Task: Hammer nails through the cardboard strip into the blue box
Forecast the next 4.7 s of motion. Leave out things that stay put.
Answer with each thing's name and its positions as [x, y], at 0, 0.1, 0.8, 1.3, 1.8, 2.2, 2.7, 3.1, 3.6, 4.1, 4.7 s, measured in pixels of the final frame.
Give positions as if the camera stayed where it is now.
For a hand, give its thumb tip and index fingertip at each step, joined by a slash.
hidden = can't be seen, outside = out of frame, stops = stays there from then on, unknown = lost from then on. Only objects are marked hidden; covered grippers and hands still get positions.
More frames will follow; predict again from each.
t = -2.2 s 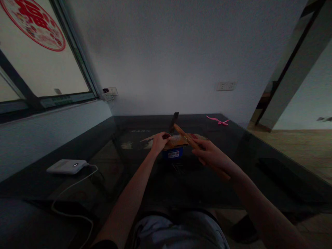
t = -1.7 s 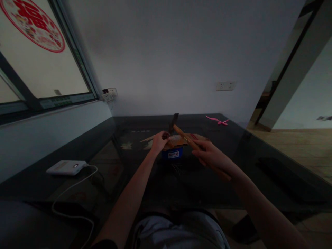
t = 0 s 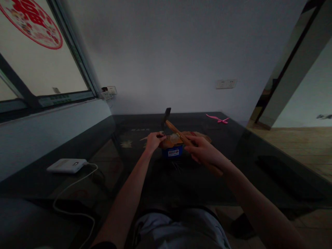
wooden-handled hammer: [182, 137] [182, 138] [182, 138] [183, 137] [192, 135] [195, 137] [196, 137] [203, 135] [202, 136] [197, 138] [200, 138]
left hand: [166, 137]/[165, 137] [165, 137]/[165, 137] [165, 138]/[165, 137] [166, 138]/[165, 138] [168, 139]/[166, 135] [167, 140]/[165, 137] [164, 140]/[163, 135] [177, 160]/[180, 158] [175, 165]/[170, 167] [166, 165]/[165, 165] [170, 142]/[170, 141]
right hand: [185, 150]/[179, 139] [185, 150]/[178, 141] [185, 151]/[179, 140] [186, 150]/[180, 140] [195, 151]/[191, 139] [198, 152]/[194, 142] [199, 151]/[196, 142] [204, 149]/[201, 140] [203, 150]/[200, 141] [201, 153]/[197, 144] [202, 152]/[198, 143]

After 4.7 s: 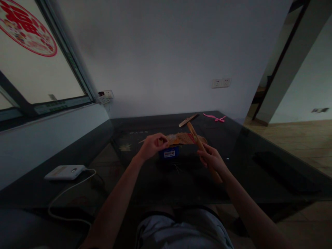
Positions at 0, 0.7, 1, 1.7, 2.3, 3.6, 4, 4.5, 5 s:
wooden-handled hammer: [196, 138] [195, 137] [194, 138] [191, 138] [190, 138] [186, 133] [187, 134] [197, 134] [197, 136]
left hand: [167, 143]/[167, 142] [167, 136]/[167, 134] [167, 137]/[166, 135] [167, 136]/[166, 134] [168, 136]/[168, 135] [169, 137]/[169, 136] [169, 137]/[168, 136] [166, 144]/[169, 143] [176, 167]/[178, 167]
right hand: [198, 151]/[195, 143] [197, 152]/[194, 144] [197, 152]/[194, 144] [194, 153]/[192, 144] [194, 153]/[191, 143] [189, 145]/[182, 137] [191, 146]/[186, 137] [199, 149]/[196, 141] [199, 150]/[196, 141]

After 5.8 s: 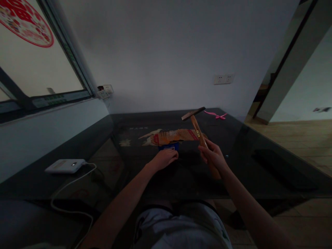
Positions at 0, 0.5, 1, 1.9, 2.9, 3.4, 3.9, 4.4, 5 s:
wooden-handled hammer: [199, 132] [199, 132] [198, 133] [195, 133] [190, 132] [188, 131] stops
small metal nail: hidden [183, 159] [179, 154] [170, 126] [171, 131] stops
left hand: [176, 159]/[177, 159] [181, 158]/[180, 156] [179, 152]/[180, 149] [170, 127]/[171, 127] [170, 131]/[172, 129] [171, 132]/[171, 131] stops
right hand: [199, 147]/[197, 138] [200, 147]/[197, 139] [199, 147]/[197, 140] [196, 148]/[195, 139] [192, 146]/[189, 136] [193, 143]/[186, 134] stops

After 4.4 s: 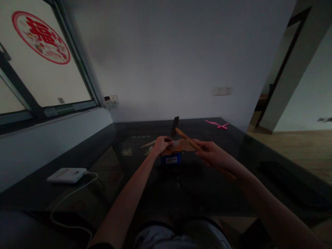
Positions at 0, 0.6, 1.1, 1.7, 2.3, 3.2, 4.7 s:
wooden-handled hammer: [191, 142] [189, 142] [191, 141] [184, 146] [185, 143] [202, 142] [203, 143]
left hand: [173, 143]/[172, 142] [173, 142]/[172, 142] [171, 144]/[170, 139] [168, 142]/[167, 141] [168, 142]/[167, 141] [178, 173]/[180, 173] [178, 173]/[179, 172]
right hand: [195, 154]/[189, 144] [195, 155]/[188, 145] [195, 154]/[189, 143] [187, 157]/[181, 148] [189, 156]/[182, 147] [205, 157]/[202, 150] [204, 157]/[202, 151]

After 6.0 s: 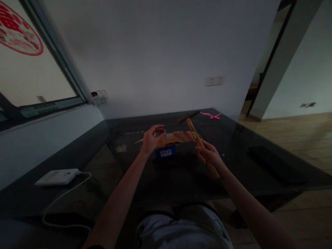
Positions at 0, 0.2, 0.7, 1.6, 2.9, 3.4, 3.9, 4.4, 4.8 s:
wooden-handled hammer: [196, 135] [195, 135] [194, 135] [185, 134] [191, 131] [195, 133] stops
small metal nail: [165, 133] [166, 126] [168, 133] [168, 135] [168, 136] [168, 136] [168, 136] [168, 136] hidden
small metal nail: hidden hidden hidden hidden hidden hidden hidden [177, 160] [168, 130]
left hand: [165, 134]/[163, 127] [167, 126]/[166, 125] [168, 132]/[167, 132] [168, 135]/[168, 134] [164, 136]/[163, 129] [177, 164]/[181, 164] [174, 165]/[175, 164] [175, 163]/[178, 161] [167, 129]/[167, 129]
right hand: [196, 147]/[194, 142] [196, 147]/[194, 142] [195, 148]/[193, 142] [190, 145]/[182, 135] [194, 144]/[189, 134] [196, 143]/[194, 139] stops

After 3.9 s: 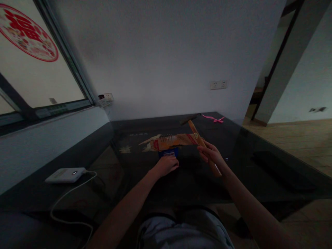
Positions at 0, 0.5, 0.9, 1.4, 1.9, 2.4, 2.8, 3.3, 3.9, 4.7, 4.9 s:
wooden-handled hammer: [198, 136] [198, 136] [197, 136] [197, 137] [194, 136] [193, 134] [191, 138] [191, 136] [190, 135] [194, 138] [195, 137]
small metal nail: hidden [180, 163] [172, 132] [174, 135] stops
left hand: [177, 167]/[178, 167] [178, 165]/[181, 163] [171, 132]/[171, 131] [174, 135]/[173, 135] [173, 135]/[173, 135] [173, 136]/[173, 135] [173, 136]/[173, 136] [174, 137]/[174, 136] [174, 137]/[173, 136] [171, 137]/[172, 136] [171, 137]/[172, 136]
right hand: [199, 147]/[196, 140] [199, 147]/[197, 141] [199, 148]/[196, 141] [199, 148]/[195, 140] [196, 148]/[193, 140] [196, 146]/[191, 137] [197, 148]/[188, 138] [196, 149]/[188, 138] [195, 148]/[188, 137] [199, 150]/[193, 139] [200, 150]/[195, 139]

